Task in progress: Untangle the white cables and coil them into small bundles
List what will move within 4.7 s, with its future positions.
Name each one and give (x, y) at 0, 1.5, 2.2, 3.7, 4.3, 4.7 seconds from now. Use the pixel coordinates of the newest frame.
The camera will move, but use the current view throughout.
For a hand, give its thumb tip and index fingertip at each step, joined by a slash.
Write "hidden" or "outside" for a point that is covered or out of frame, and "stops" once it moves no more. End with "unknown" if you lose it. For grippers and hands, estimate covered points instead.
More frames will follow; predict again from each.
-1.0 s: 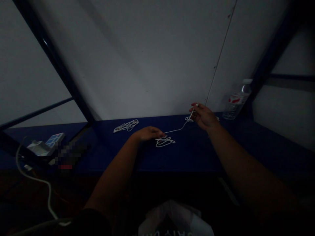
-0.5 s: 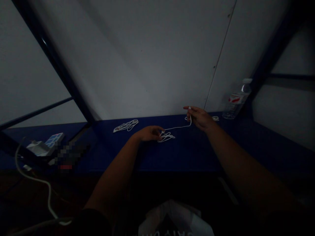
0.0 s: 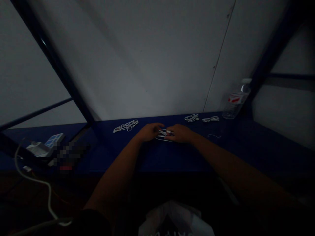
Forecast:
white cable: (164, 134) (165, 126) (167, 130) stops
left hand: (158, 134)/(164, 126) (132, 112)/(134, 112) (160, 123)/(163, 123) (153, 118)/(155, 118) (151, 119)/(151, 120) (151, 123)/(151, 127)
right hand: (166, 139)/(168, 137) (208, 101)/(201, 103) (173, 120)/(169, 120) (175, 119)/(174, 115) (187, 107)/(185, 107) (190, 107)/(188, 107)

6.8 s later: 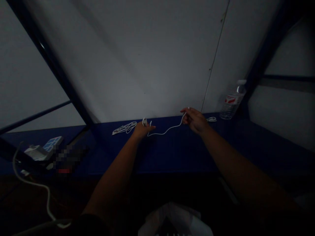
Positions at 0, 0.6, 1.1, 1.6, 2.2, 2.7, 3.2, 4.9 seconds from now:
white cable: (157, 132) (159, 131) (152, 125) (159, 133) (165, 132) (164, 138) (164, 132) (163, 126)
left hand: (155, 127)/(150, 127) (161, 133)/(163, 131) (155, 121)/(156, 125) (167, 142)/(168, 135) (171, 141)/(167, 140) (172, 144)/(170, 145) (168, 136)/(166, 138) unknown
right hand: (185, 109)/(182, 112) (176, 116)/(177, 117) (165, 142)/(170, 143) (164, 134)/(164, 131) (163, 128)/(164, 128) (161, 132)/(167, 136) (164, 128)/(169, 134) (168, 130)/(168, 129)

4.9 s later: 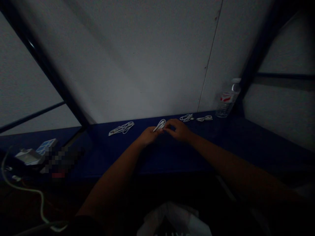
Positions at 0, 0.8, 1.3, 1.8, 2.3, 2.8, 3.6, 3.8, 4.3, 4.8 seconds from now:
white cable: (160, 126) (160, 127) (160, 128) (161, 130) (163, 134) (165, 129) (162, 126) stops
thin twist tie: hidden (166, 134) (158, 128) hidden hidden hidden hidden hidden hidden hidden
right hand: (165, 130)/(165, 129) (169, 136)/(170, 137) (165, 133)/(164, 133) (163, 139)/(159, 129) (163, 140)/(158, 131) (163, 135)/(161, 126) (160, 132)/(159, 127) (161, 131)/(159, 128) (161, 131)/(160, 132) (165, 130)/(163, 131)

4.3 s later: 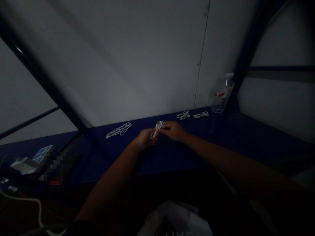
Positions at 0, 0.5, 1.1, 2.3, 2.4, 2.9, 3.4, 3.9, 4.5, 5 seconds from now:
white cable: (157, 129) (159, 128) (158, 132) (158, 130) (159, 130) (157, 131) (157, 132) (157, 131) (157, 133) (156, 137)
left hand: (157, 128)/(157, 135) (161, 126)/(163, 131) (160, 129)/(162, 133) (165, 136)/(164, 134) (163, 135)/(163, 134) (160, 130)/(160, 135) (159, 133)/(161, 136) (160, 131)/(162, 138) (160, 134)/(162, 140) (161, 135)/(163, 141)

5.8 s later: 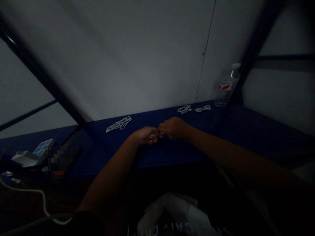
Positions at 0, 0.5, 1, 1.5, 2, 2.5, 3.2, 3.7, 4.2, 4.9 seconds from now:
white cable: (156, 135) (158, 122) (162, 116) (159, 117) (174, 114) stops
white cable: (124, 123) (124, 123) (124, 123) (124, 123) (127, 120) (128, 120) (142, 128) (152, 130) (157, 128) (159, 128)
left hand: (159, 133)/(161, 137) (162, 125)/(164, 128) (166, 123)/(167, 112) (165, 125)/(167, 115) (130, 122)/(129, 124) (131, 121)/(130, 123) (136, 119)/(137, 119) (150, 129)/(150, 125) (153, 133)/(152, 129) (156, 128)/(152, 128)
right hand: (165, 133)/(161, 132) (161, 124)/(160, 124) (162, 117)/(162, 117) (159, 116)/(159, 118) (171, 110)/(176, 109) (164, 117)/(167, 117) (163, 130)/(162, 129) (159, 134)/(158, 133) (164, 130)/(162, 130) (166, 130)/(164, 132)

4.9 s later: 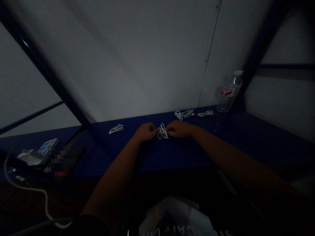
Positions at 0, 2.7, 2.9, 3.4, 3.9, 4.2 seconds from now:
white cable: (162, 131) (183, 130) (175, 128) (171, 126) (163, 127) (163, 128)
left hand: (159, 131)/(155, 131) (169, 132)/(167, 132) (150, 122)/(150, 122) (144, 117)/(144, 118) (158, 122)/(158, 122) (159, 123)/(156, 123)
right hand: (168, 134)/(166, 135) (201, 98)/(198, 100) (194, 101)/(192, 103) (186, 104)/(186, 105) (167, 119)/(166, 120) (166, 119)/(166, 120)

